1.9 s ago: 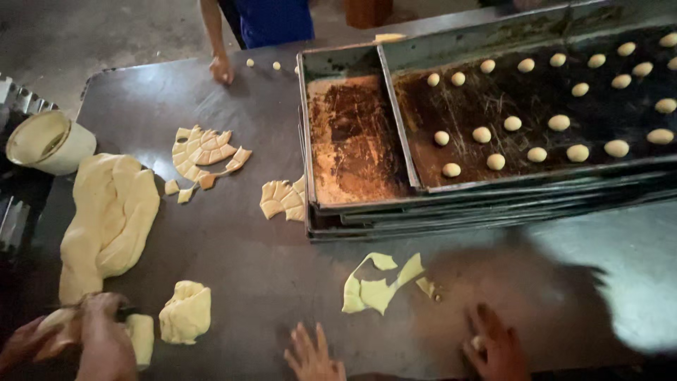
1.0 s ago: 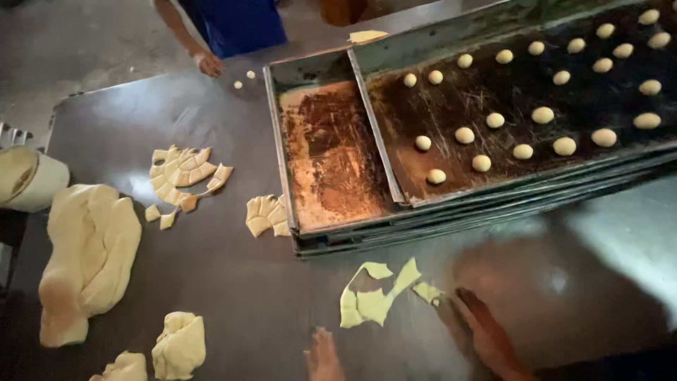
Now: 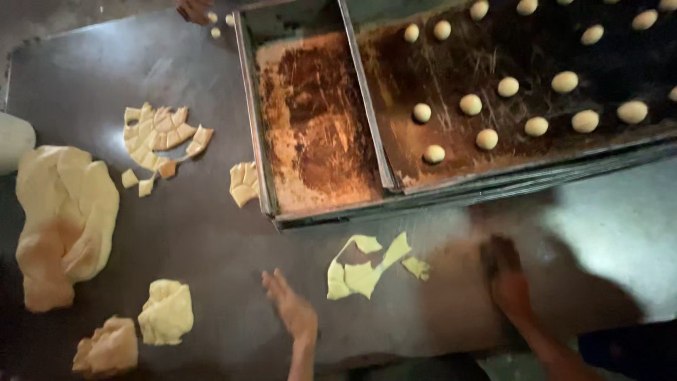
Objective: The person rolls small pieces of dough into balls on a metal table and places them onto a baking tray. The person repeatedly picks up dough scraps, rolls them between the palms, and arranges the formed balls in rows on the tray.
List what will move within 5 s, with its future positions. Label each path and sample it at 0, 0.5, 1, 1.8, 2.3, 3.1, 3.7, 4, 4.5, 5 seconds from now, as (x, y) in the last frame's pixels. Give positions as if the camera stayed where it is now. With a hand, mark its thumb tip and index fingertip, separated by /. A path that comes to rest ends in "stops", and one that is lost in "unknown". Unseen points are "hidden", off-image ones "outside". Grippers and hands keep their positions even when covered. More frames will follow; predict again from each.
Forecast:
small dough ball: hidden hidden hidden (293, 265) (426, 115) (437, 70) stops
small dough ball: hidden hidden hidden (577, 238) (644, 115) hidden hidden hidden hidden hidden
small dough piece: (416, 268) (416, 268) (416, 268) (416, 268) (416, 268) (416, 268) (409, 269) (407, 319) (431, 292) (413, 312)
left hand: (303, 301)/(287, 277) (309, 310)/(291, 282) (308, 294)/(293, 267) (303, 250)/(292, 240) (426, 127)/(421, 100) (407, 108)/(402, 84) (379, 335)/(377, 319) (406, 325)/(407, 309) (426, 298)/(426, 286) (421, 318)/(418, 313)
right hand: (485, 273)/(483, 256) (480, 276)/(473, 258) (479, 277)/(469, 259) (602, 243)/(615, 224) outside (520, 135)/(507, 117) (413, 280)/(415, 266) (415, 328)/(410, 311) (450, 286)/(454, 270) (424, 325)/(415, 300)

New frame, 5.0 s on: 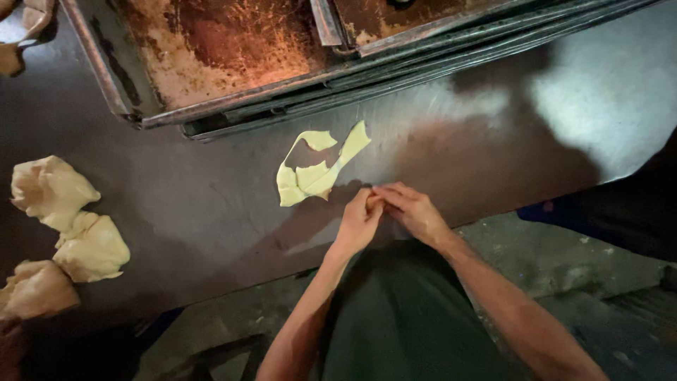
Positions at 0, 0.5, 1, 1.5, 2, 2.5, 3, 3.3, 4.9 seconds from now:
small dough piece: (373, 200) (367, 206) (361, 212) (354, 217) hidden hidden hidden hidden outside
left hand: (381, 204)/(378, 199) (369, 224)/(365, 222) (364, 230)/(359, 235) (337, 206)/(341, 220) (289, 234)/(264, 211) (274, 217)/(253, 199) (256, 211)/(242, 192) (255, 207)/(245, 188) outside
right hand: (384, 211)/(375, 188) (376, 234)/(365, 214) (372, 243)/(367, 235) (376, 216)/(376, 226) (397, 196)/(410, 162) (396, 192)/(397, 162) (410, 177)/(412, 151) (411, 176)/(407, 152) outside

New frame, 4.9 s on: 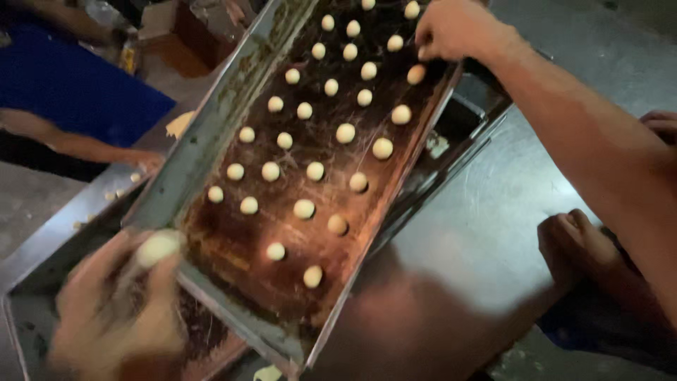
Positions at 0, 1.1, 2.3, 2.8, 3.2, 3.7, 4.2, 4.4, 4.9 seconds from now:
flat scored dough scrap: (269, 374) (269, 374) (269, 374) outside outside outside stops
left hand: (202, 243)/(178, 220) outside outside outside outside outside outside outside outside
right hand: (414, 47)/(413, 30) (407, 332)/(396, 319) outside outside outside outside outside outside outside

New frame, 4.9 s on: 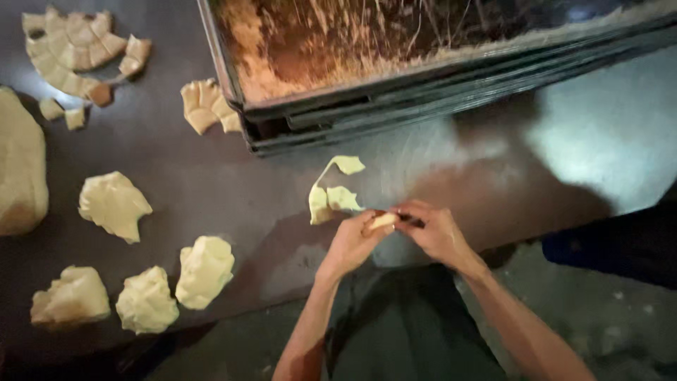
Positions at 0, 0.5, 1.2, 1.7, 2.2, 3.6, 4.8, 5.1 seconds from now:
small dough ball: (382, 221) (376, 232) (377, 243) (359, 238) hidden hidden hidden hidden
left hand: (385, 228)/(383, 225) (386, 237)/(384, 236) (377, 244)/(373, 251) (360, 238)/(348, 207) (375, 251)/(375, 257) (367, 249)/(365, 256) (277, 242)/(255, 227) (274, 235)/(253, 217)
right hand: (397, 226)/(392, 209) (392, 250)/(375, 221) (388, 254)/(396, 251) (388, 239)/(377, 203) (379, 263)/(365, 239) (373, 259)/(372, 246) (425, 202)/(436, 186) (437, 189)/(447, 174)

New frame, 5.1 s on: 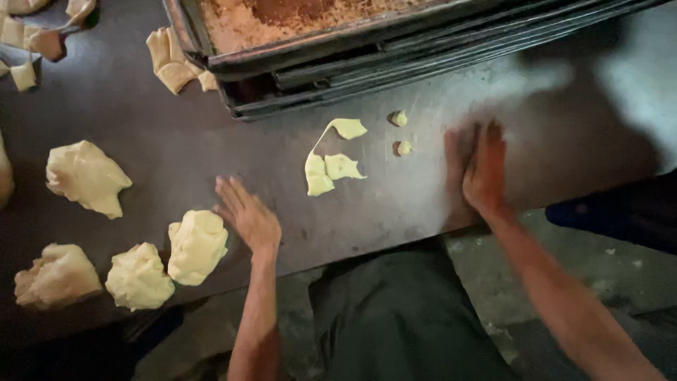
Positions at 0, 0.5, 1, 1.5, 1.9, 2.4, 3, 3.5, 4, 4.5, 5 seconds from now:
small dough ball: hidden hidden hidden hidden hidden (205, 112) (299, 4) stops
small dough ball: hidden hidden hidden hidden hidden (487, 76) (367, 3) stops
small dough ball: (404, 147) (404, 147) (404, 147) (404, 147) (404, 147) (404, 147) (404, 147) (431, 180) (455, 209) hidden hidden
small dough ball: (399, 119) (399, 119) (399, 119) (399, 119) (399, 119) (399, 119) (399, 119) (347, 185) (299, 245) hidden hidden
left hand: (271, 203)/(246, 184) (271, 209)/(252, 183) (275, 208)/(261, 176) (274, 197)/(255, 167) (279, 194)/(266, 186) (230, 134)/(195, 109) (288, 45)/outside (395, 136)/(408, 113) (307, 237)/(296, 230) (289, 208)/(266, 191) (281, 213)/(263, 184)
right hand: (449, 148)/(461, 132) (452, 164)/(443, 140) (454, 152)/(446, 124) (457, 144)/(456, 117) (461, 164)/(460, 142) (484, 87)/(498, 61) (453, 61)/(449, 39) (400, 161)/(399, 146) (440, 213)/(451, 189) (437, 187)/(439, 162) (445, 168)/(438, 152)

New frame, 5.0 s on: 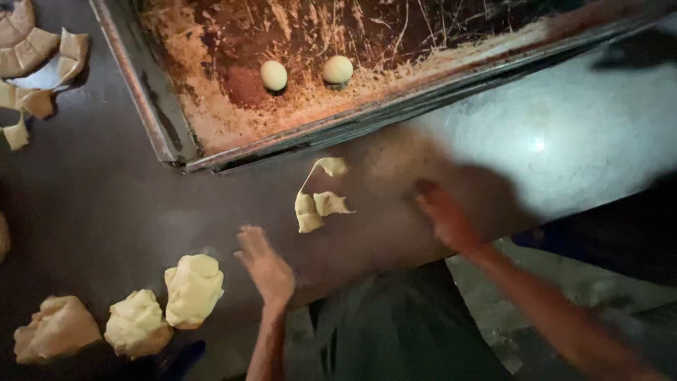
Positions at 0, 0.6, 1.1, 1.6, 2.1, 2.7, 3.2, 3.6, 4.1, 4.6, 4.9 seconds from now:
small dough ball: hidden hidden hidden hidden (490, 54) (464, 24) (466, 24) (466, 24) (466, 24) (466, 24) hidden
small dough ball: hidden hidden hidden (278, 267) (214, 148) (330, 83) (402, 43) (402, 43) (402, 43) (402, 43) hidden
small flat dough piece: (333, 166) (333, 166) (333, 166) (333, 166) (333, 166) (333, 166) (333, 166) (326, 168) (326, 203) (388, 225) (427, 224)
left hand: (274, 246)/(255, 220) (273, 245)/(254, 217) (272, 238)/(257, 208) (288, 261)/(272, 255) (235, 172)/(201, 135) (377, 65)/(363, 25) (275, 95)/(276, 77) (205, 225)/(195, 214) (311, 243)/(299, 226) (317, 227)/(304, 202) (319, 227)/(305, 204)
right hand: (432, 194)/(424, 178) (437, 187)/(427, 167) (448, 187)/(433, 171) (456, 219)/(453, 204) (490, 72)/(498, 38) (472, 30)/outside (406, 194)/(398, 180) (338, 184)/(327, 162) (338, 210)/(334, 197) (410, 235)/(403, 222) (445, 243)/(439, 223)

